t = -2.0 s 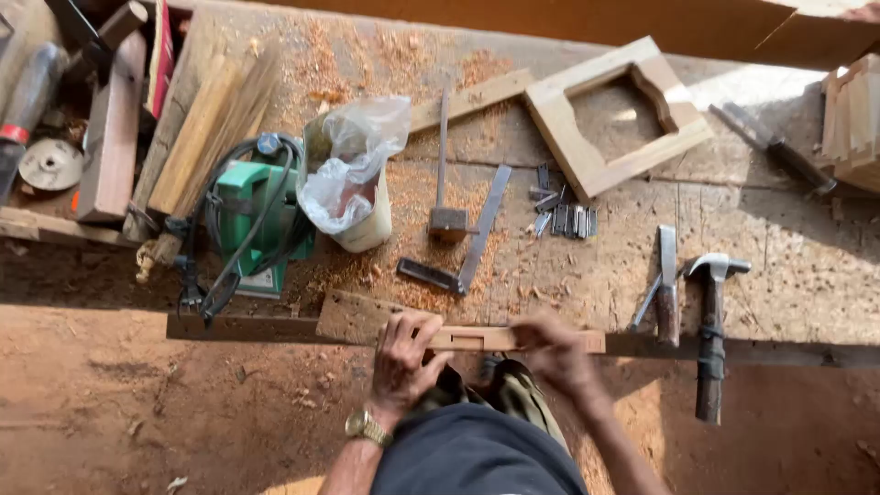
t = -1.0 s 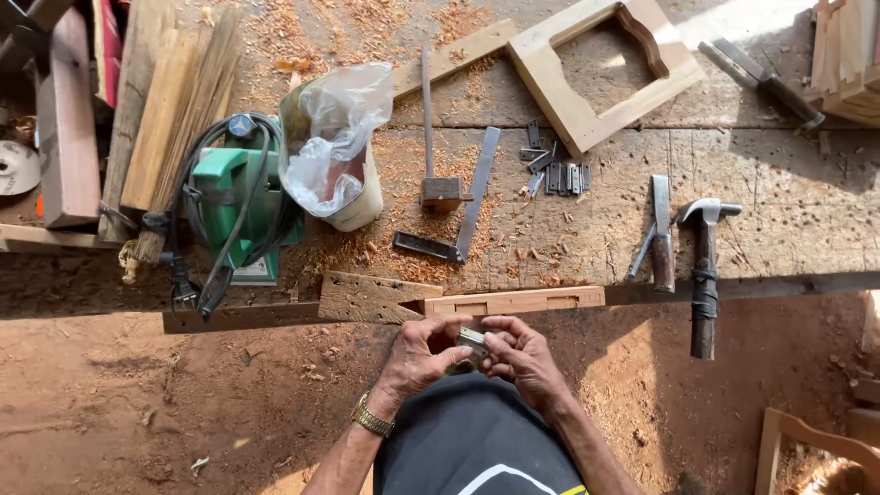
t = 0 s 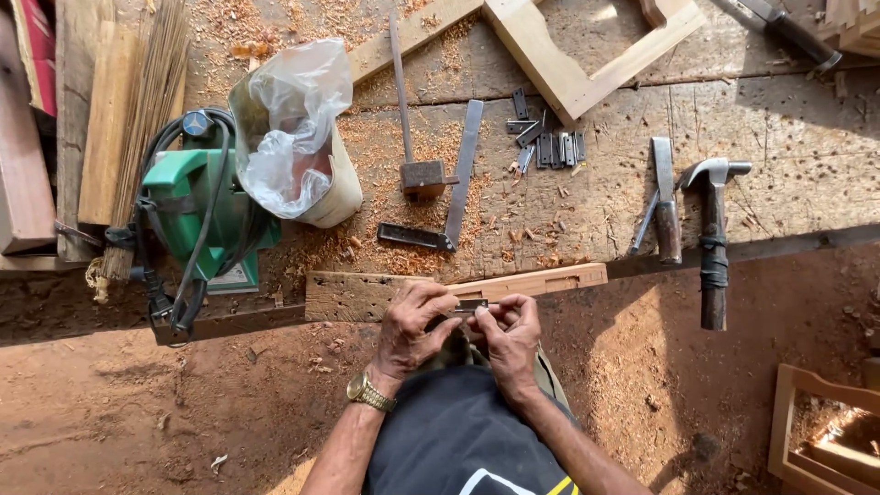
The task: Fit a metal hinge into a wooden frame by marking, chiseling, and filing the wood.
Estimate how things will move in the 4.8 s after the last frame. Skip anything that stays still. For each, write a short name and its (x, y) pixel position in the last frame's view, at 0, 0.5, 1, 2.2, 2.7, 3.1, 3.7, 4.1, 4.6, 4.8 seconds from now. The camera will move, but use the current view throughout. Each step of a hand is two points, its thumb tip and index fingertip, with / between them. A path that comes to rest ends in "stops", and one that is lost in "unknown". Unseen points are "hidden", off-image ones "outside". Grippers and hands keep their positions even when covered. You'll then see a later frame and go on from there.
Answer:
wooden frame with hinge recesses: (520, 285) (520, 284) (518, 282) (524, 285) (525, 283) (542, 265) (493, 281) (515, 282) stops
small metal hinge: (470, 305) (467, 299) (467, 299) (565, 277) (572, 231) (577, 204) stops
small metal hinge: (525, 158) (525, 158) (525, 158) (525, 158) (525, 158) (533, 192) (546, 254) (531, 284) (537, 281) (538, 281)
left hand: (461, 318)/(460, 303) (465, 307)/(457, 297) (459, 306)/(458, 301) (471, 315)/(472, 298) (545, 171)/(529, 162) (515, 158)/(511, 158) (540, 267)/(546, 259) (538, 297)/(527, 253) (548, 297)/(542, 286) (547, 290)/(542, 280)
right hand: (482, 307)/(504, 300) (478, 303)/(493, 309) (474, 298)/(486, 305) (564, 280)/(564, 278) (587, 182)/(598, 171) (607, 238)/(609, 232) (573, 253)/(565, 254) (556, 283)/(549, 287) stops

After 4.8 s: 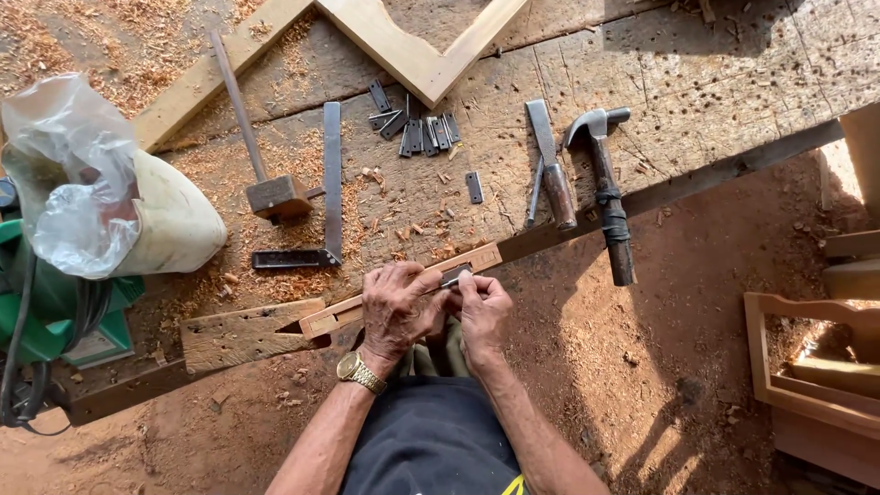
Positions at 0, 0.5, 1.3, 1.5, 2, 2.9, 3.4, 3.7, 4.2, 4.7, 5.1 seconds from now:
wooden frame with hinge recesses: (403, 290) (404, 288) (408, 286) (409, 286) (413, 286) (406, 294) (407, 293) (399, 300) (381, 304) stops
small metal hinge: (455, 276) (455, 273) (455, 272) (456, 271) (460, 271) (458, 276) (467, 273) (391, 329) (373, 317) (373, 314) (383, 312)
left hand: (447, 290)/(439, 280) (446, 284)/(442, 280) (452, 285)/(439, 275) (451, 283)/(439, 275) (450, 280)/(456, 281) (447, 291)/(440, 272) (345, 335)/(332, 313) (345, 351)/(326, 316) (343, 343)/(338, 334) (337, 334)/(332, 326) (349, 347)/(336, 320)
right hand: (466, 273)/(466, 282) (466, 271)/(467, 281) (465, 268)/(466, 282) (466, 268)/(467, 282) (462, 268)/(464, 281) (460, 273)/(467, 284) (470, 275)/(480, 278) (383, 332)/(400, 319) (371, 317)/(403, 315) stops

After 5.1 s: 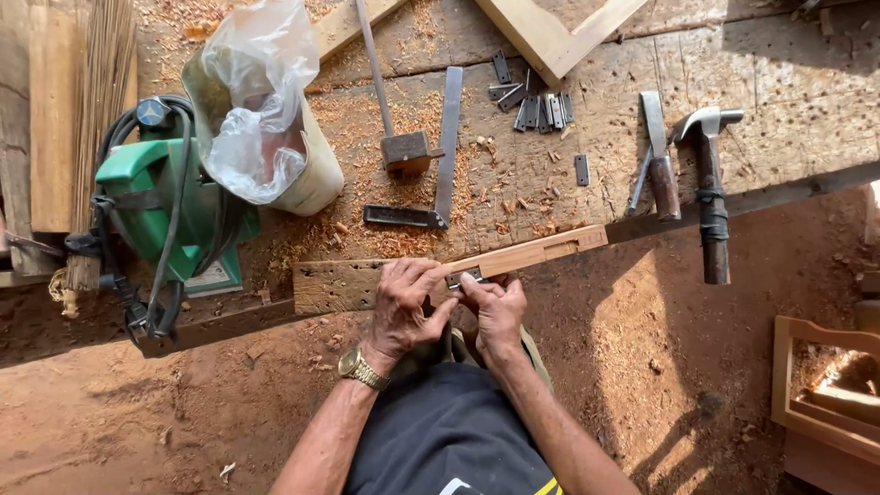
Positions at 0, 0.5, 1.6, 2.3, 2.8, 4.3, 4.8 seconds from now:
slim marking pen: (639, 179) (639, 179) (639, 179) (639, 179) (639, 179) (622, 176) (602, 240)
left hand: (462, 298)/(456, 270) (460, 280)/(459, 277) (462, 288)/(454, 280) (455, 281)/(447, 289) (463, 280)/(469, 277) (453, 281)/(447, 290) (460, 280)/(461, 286)
right hand: (470, 275)/(492, 277) (467, 277)/(494, 276) (473, 281)/(477, 280) (474, 279)/(475, 282) (473, 274)/(475, 277) (608, 194)/(632, 199) (597, 246)/(606, 218)

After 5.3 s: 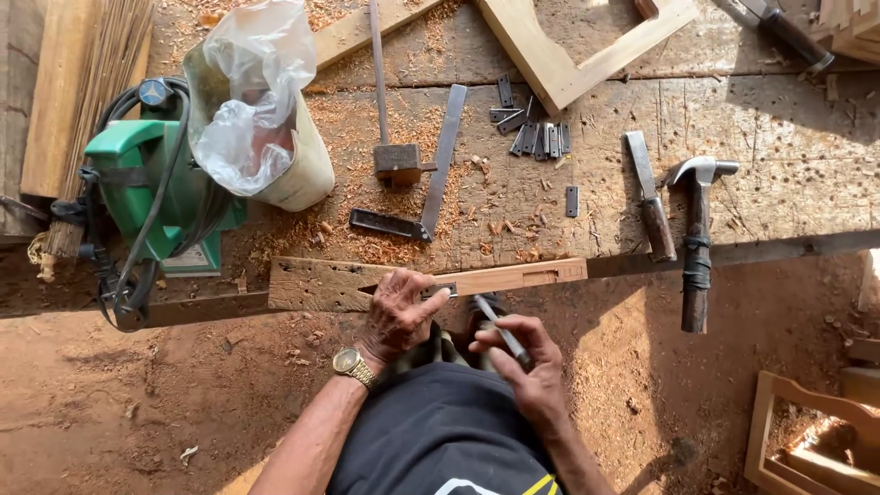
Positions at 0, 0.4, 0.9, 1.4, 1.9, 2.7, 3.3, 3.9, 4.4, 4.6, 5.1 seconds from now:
small metal hinge: (443, 290) (442, 290) (445, 289) (445, 287) (446, 286) (448, 287) (449, 282) (464, 213) stops
slim marking pen: (502, 331) (505, 332) (490, 332) (492, 329) (492, 328) (497, 328) (498, 297) (589, 372) (557, 359) (543, 353) (493, 345)
metal try square: (437, 186) (437, 186) (437, 186) (437, 186) (437, 186) (437, 186) (437, 186) (437, 186) (435, 174) (444, 212) (515, 299)
left hand: (433, 301)/(448, 291) (443, 295)/(446, 295) (451, 295)/(446, 294) (453, 295)/(447, 293) (453, 293)/(447, 293) (451, 293)/(450, 285) (433, 289)/(438, 282) (427, 233)/(431, 216) (411, 217)/(407, 208) (435, 254)/(436, 251) (490, 400)/(476, 367)
right hand: (491, 357)/(497, 325) (492, 326)/(489, 292) (471, 308)/(481, 319) (471, 303)/(479, 316) (472, 301)/(480, 314) (474, 303)/(484, 315) (484, 308)/(494, 273) (555, 347)/(550, 358) unknown

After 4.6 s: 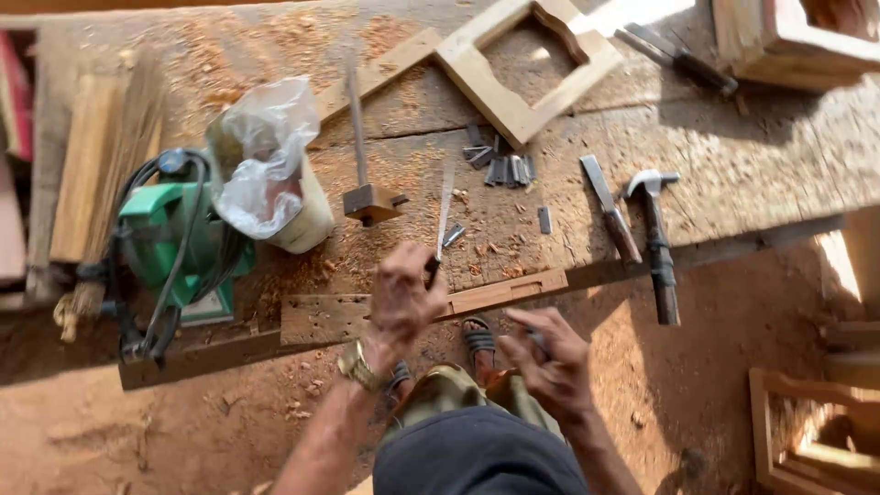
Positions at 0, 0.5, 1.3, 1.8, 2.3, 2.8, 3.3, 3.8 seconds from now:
wooden frame with hinge recesses: (492, 294) (492, 294) (492, 294) (492, 294) (492, 294) (479, 307) stops
slim marking pen: (536, 344) (492, 347) (443, 350) (438, 347) (435, 346) (439, 345) (439, 343) (432, 352)
metal try square: (443, 227) (506, 296) (466, 280) (455, 281) (453, 280) (452, 279) (454, 275) (459, 271)
left hand: (436, 272)/(437, 270) (497, 393)/(482, 367) (468, 325)/(468, 329) (466, 322)/(462, 326) (463, 322)/(462, 328) (466, 321)/(464, 328) (470, 323)/(466, 327) (425, 339)/(441, 324)
right hand: (502, 343)/(510, 313) (491, 375)/(484, 338) (493, 344)/(486, 325) (486, 334)/(478, 321) (484, 334)/(472, 317) (487, 338)/(460, 316) (485, 334)/(459, 314) (491, 329)/(459, 312)

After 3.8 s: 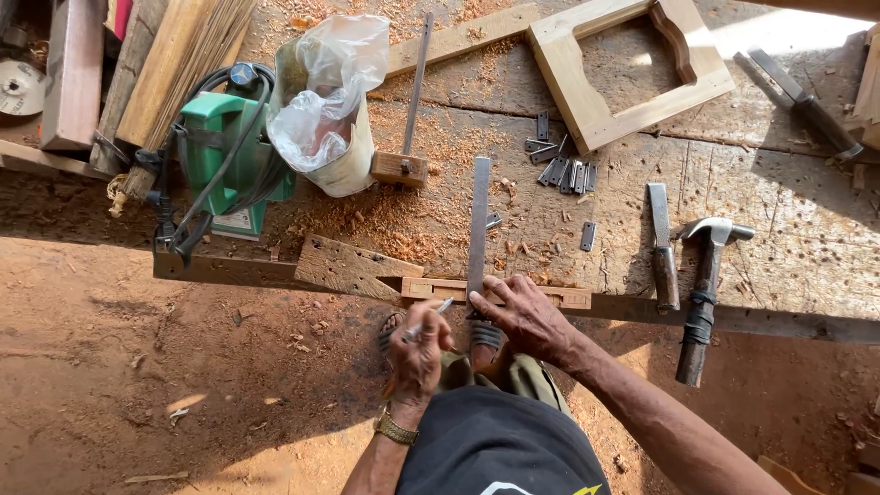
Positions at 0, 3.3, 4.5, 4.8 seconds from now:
wooden frame with hinge recesses: (496, 293) (510, 323) stops
slim marking pen: (429, 319) (452, 211) stops
metal try square: (477, 250) (511, 220) stops
wood-handled chisel: (663, 246) (470, 333) (364, 322) (426, 289)
left hand: (427, 307)/(446, 298) (491, 360)/(484, 359) (352, 321)/(352, 293) (478, 300)/(451, 298)
right hand: (496, 319)/(468, 293) (562, 337)/(521, 350) (498, 383)/(508, 369) (481, 348)/(504, 319)

